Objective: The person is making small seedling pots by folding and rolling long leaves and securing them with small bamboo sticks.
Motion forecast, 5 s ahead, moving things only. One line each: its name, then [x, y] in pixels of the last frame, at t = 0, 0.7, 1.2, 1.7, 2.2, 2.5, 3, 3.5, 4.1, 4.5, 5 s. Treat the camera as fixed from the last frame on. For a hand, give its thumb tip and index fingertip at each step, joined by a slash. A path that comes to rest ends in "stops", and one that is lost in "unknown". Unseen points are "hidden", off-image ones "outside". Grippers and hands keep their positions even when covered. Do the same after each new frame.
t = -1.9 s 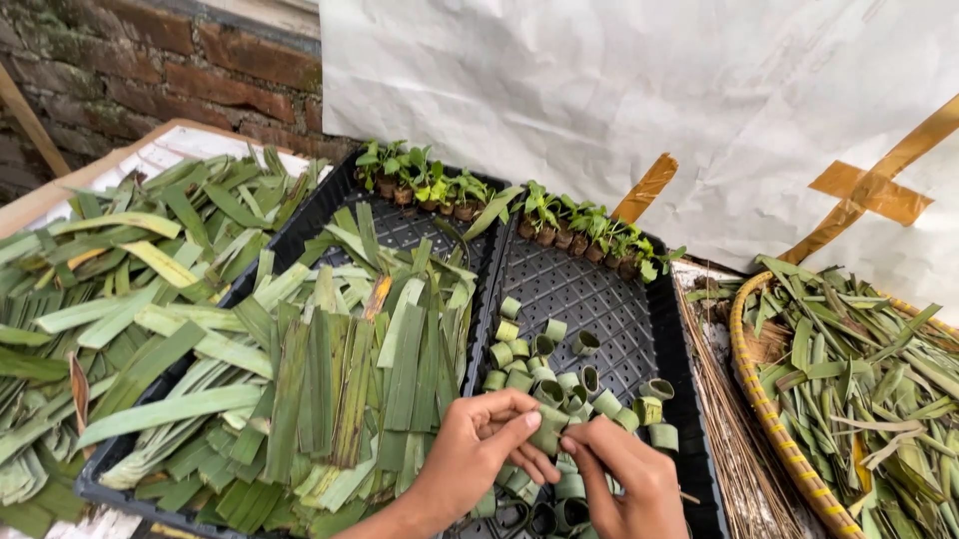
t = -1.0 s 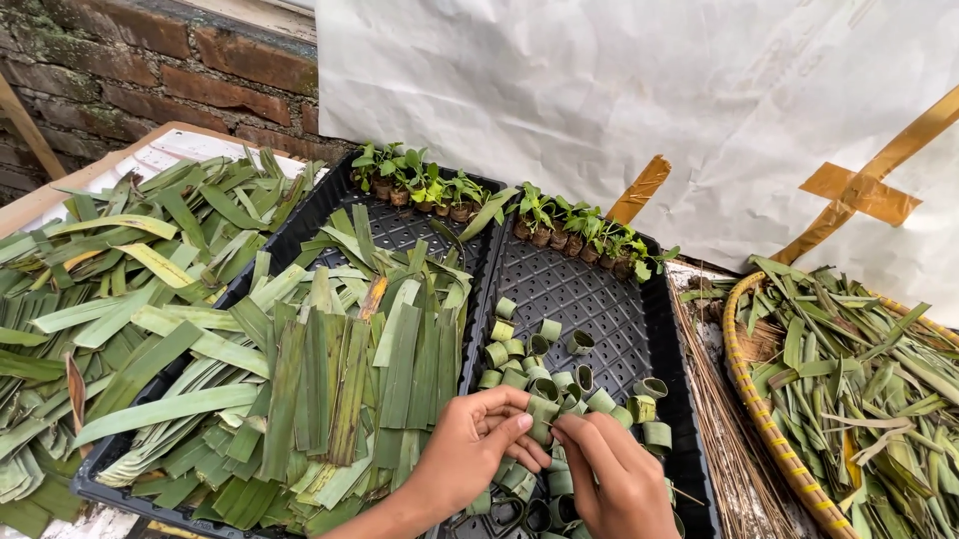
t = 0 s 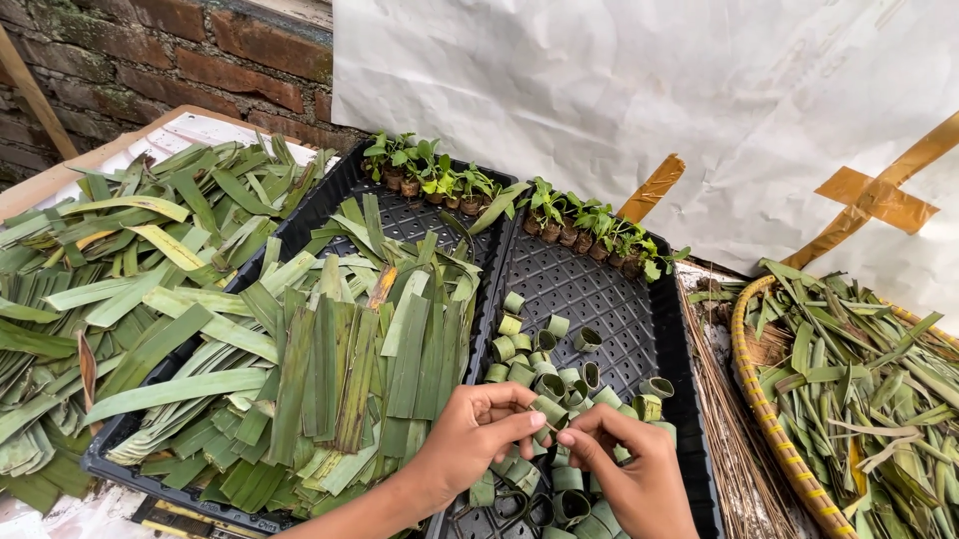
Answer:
rolled green leaf ring: [548, 415] [552, 423] [550, 415] [548, 401] [553, 404] [562, 429] [569, 430] [538, 411] [552, 415] stops
thin bamboo stick: [577, 440] [630, 450] [580, 464] [530, 478] [552, 483] [571, 460] [577, 457] [568, 426] [571, 431] hidden hidden
left hand: [546, 419]/[547, 425] [535, 416]/[533, 424] [548, 423]/[543, 422] [543, 409]/[538, 419] [551, 422]/[547, 428] [545, 446]/[552, 454] [562, 446]/[560, 448] [539, 411]/[537, 425] [552, 425]/[556, 431] [555, 433]/[561, 436] [548, 429]/[549, 424]
right hand: [559, 432]/[568, 454] [580, 428]/[574, 420] [560, 443]/[553, 461] [571, 456]/[554, 406] [548, 451]/[554, 481] [572, 461]/[578, 497] [578, 466]/[604, 504] [579, 442]/[570, 424] [591, 444]/[577, 433] [574, 438]/[578, 442] [574, 428]/[570, 436]

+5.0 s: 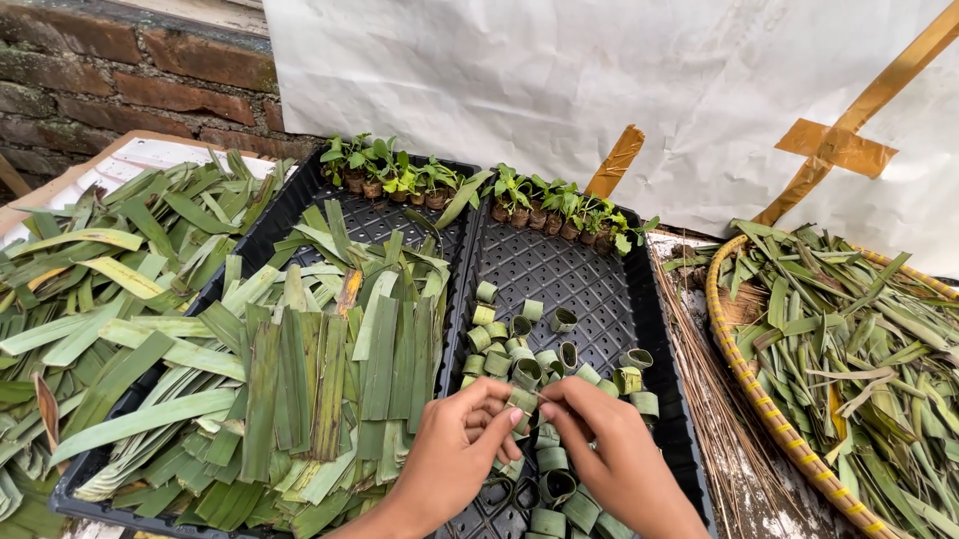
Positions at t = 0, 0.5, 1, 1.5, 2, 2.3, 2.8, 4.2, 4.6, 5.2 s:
olive green leaf strip: [330, 386] [330, 386] [330, 386] [333, 375] [400, 359] [488, 435] [507, 452] [568, 373] [572, 382] [597, 374]
left hand: [518, 412]/[520, 407] [469, 439]/[502, 423] [286, 419]/[313, 386] [282, 412]/[308, 386] [377, 394]/[395, 390] [493, 438]/[494, 442] [516, 444]/[532, 433] [556, 363]/[589, 347] [557, 375]/[583, 356] [577, 389]/[586, 378]
right hand: [544, 408]/[541, 417] [545, 416]/[543, 379] [317, 347]/[305, 320] [333, 320]/[340, 317] [416, 326]/[423, 313] [511, 419]/[507, 402] [525, 470]/[522, 447] [560, 412]/[588, 404] [566, 394]/[575, 401] [588, 392]/[594, 397]

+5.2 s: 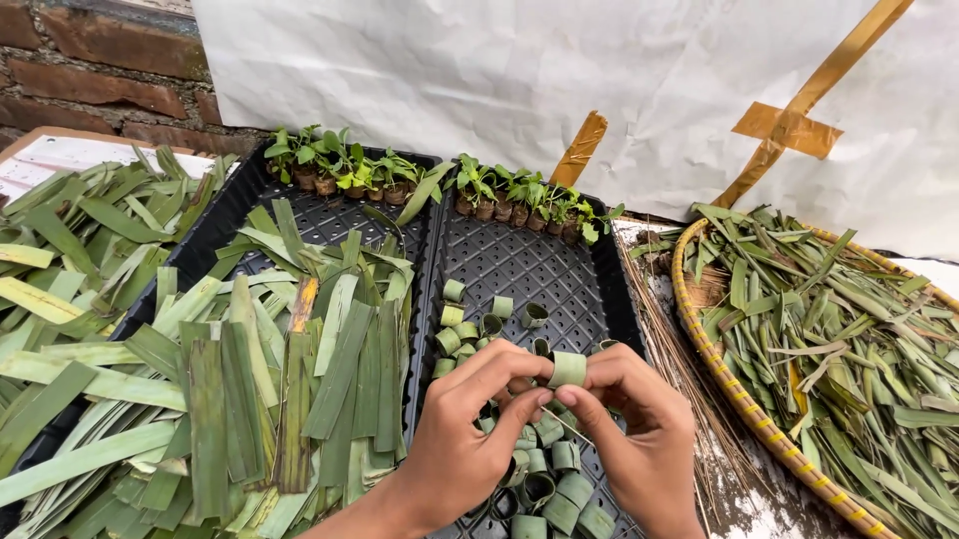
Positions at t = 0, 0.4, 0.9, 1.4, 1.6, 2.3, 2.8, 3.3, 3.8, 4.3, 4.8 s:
olive green leaf strip: [568, 371] [566, 372] [547, 368] [523, 367] [528, 362] [532, 361] [540, 367] [555, 364] [532, 362] [520, 355] [524, 359]
thin bamboo stick: [569, 427] [571, 424] hidden hidden hidden [583, 362] [592, 362] [625, 360] [583, 366] [532, 374] hidden
left hand: [548, 391]/[557, 380] [547, 395]/[555, 379] [536, 383]/[533, 380] [511, 379]/[518, 369] [518, 374]/[520, 365] [525, 376]/[526, 373] [530, 385]/[534, 380] [549, 394]/[549, 375] [525, 378]/[531, 375] [516, 368]/[521, 360] [519, 376]/[521, 367]
right hand: [559, 393]/[565, 397] [561, 387]/[572, 405] [547, 377]/[548, 393] [534, 428]/[542, 412] [540, 398]/[541, 398] [544, 380]/[543, 376] [544, 386]/[558, 384] [564, 385]/[584, 388] [548, 377]/[543, 380] [544, 389]/[533, 379] [544, 395]/[535, 386]

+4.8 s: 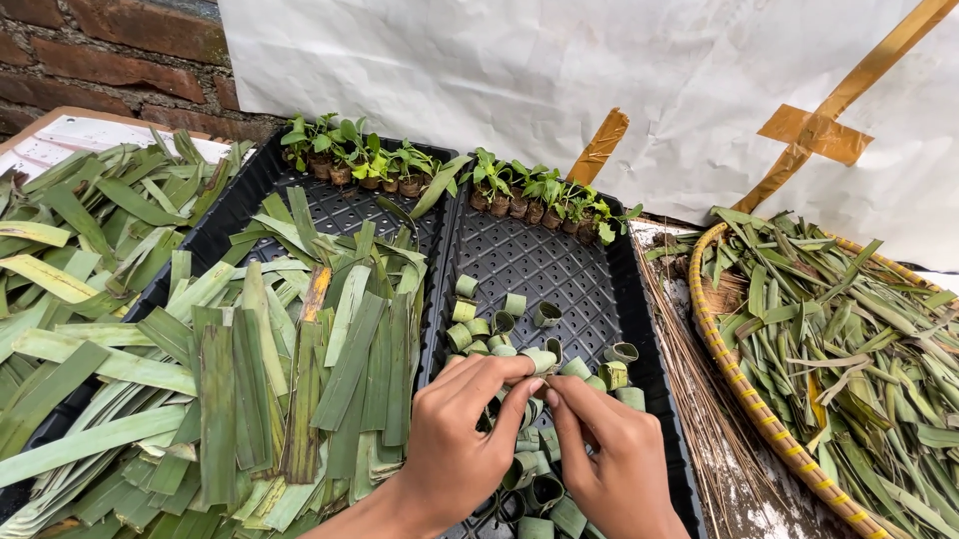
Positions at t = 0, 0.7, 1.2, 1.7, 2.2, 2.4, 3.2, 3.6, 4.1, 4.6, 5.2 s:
olive green leaf strip: [538, 364] [549, 380] [543, 373] [541, 381] [538, 386] [537, 388] [550, 375] [545, 373] [536, 379] [534, 372] [561, 396]
thin bamboo stick: hidden hidden [561, 379] [558, 381] [553, 391] [551, 394] [546, 385] [544, 380] [550, 396] [554, 384] [586, 410]
left hand: [532, 381]/[535, 373] [542, 395]/[548, 402] [527, 368]/[536, 371] [534, 371]/[540, 388] [532, 373]/[533, 392] [533, 372]/[535, 391] [533, 383]/[547, 365] [540, 383]/[538, 391] [536, 380]/[538, 392] [535, 376]/[536, 385] [559, 403]/[565, 404]
right hand: [556, 401]/[547, 392] [567, 406]/[560, 418] [569, 396]/[559, 395] [572, 399]/[561, 402] [573, 400]/[561, 413] [574, 401]/[559, 411] [566, 393]/[564, 403] [563, 394]/[561, 402] [554, 411]/[561, 445] [553, 397]/[553, 407] [607, 381]/[603, 388]

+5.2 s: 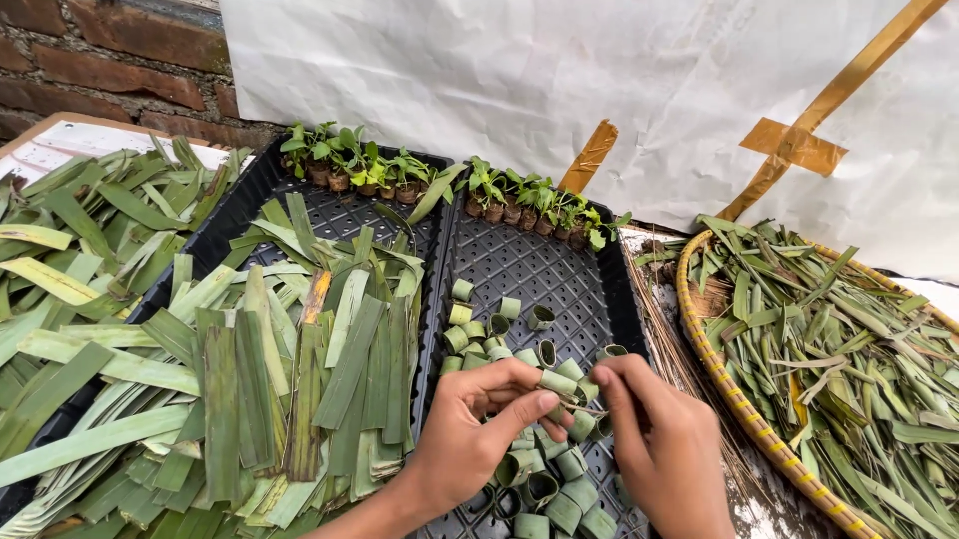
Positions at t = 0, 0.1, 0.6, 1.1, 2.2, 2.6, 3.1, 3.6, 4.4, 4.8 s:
olive green leaf strip: [557, 394] [551, 383] [544, 378] [540, 374] [560, 385] [562, 391] [566, 396] [549, 379] [542, 373] [539, 382]
thin bamboo stick: [581, 407] [573, 399] [590, 371] [567, 366] hidden hidden hidden hidden hidden hidden
left hand: [555, 401]/[561, 402] [549, 391]/[551, 391] [544, 386]/[552, 390] [535, 381]/[547, 386] [545, 394]/[552, 392] [546, 397]/[552, 400] [546, 397]/[553, 401] [533, 380]/[542, 384] [523, 378]/[533, 373] [522, 377]/[522, 361]
right hand: [600, 380]/[597, 388] [586, 385]/[573, 396] [567, 387]/[561, 385] [552, 382]/[549, 395] [563, 379]/[569, 397] [558, 383]/[562, 376] [569, 387]/[581, 407] [559, 386]/[566, 400] [559, 389]/[561, 396] [560, 381]/[579, 407]

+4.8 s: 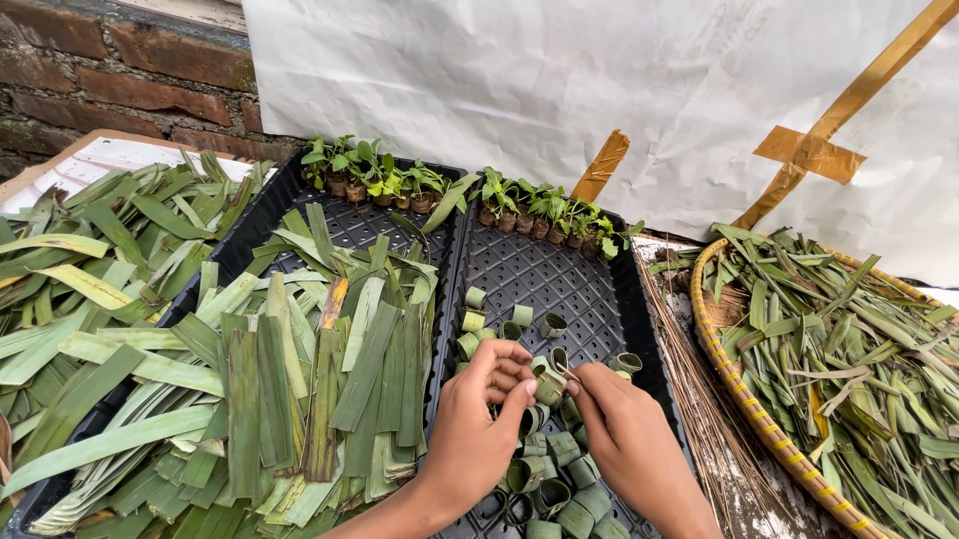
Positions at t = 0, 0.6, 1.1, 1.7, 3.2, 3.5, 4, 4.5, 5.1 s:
dark green leaf strip: [367, 368] [367, 368] [367, 368] [367, 368] [368, 420] [398, 423] [422, 432] [367, 383] [364, 407]
left hand: [532, 381]/[532, 365] [522, 389]/[539, 368] [530, 389]/[545, 387] [341, 390]/[337, 375] [383, 398]/[393, 383] [377, 401]/[411, 388] [424, 417]/[435, 396] [297, 395]/[318, 370] [270, 422]/[287, 405]
right hand: [570, 386]/[589, 412] [565, 395]/[572, 410] [563, 395]/[565, 405] [427, 407]/[433, 404] [412, 367]/[384, 356] [415, 394]/[401, 374] [445, 427]/[424, 395] [401, 315]/[400, 319] [338, 365]/[335, 357]

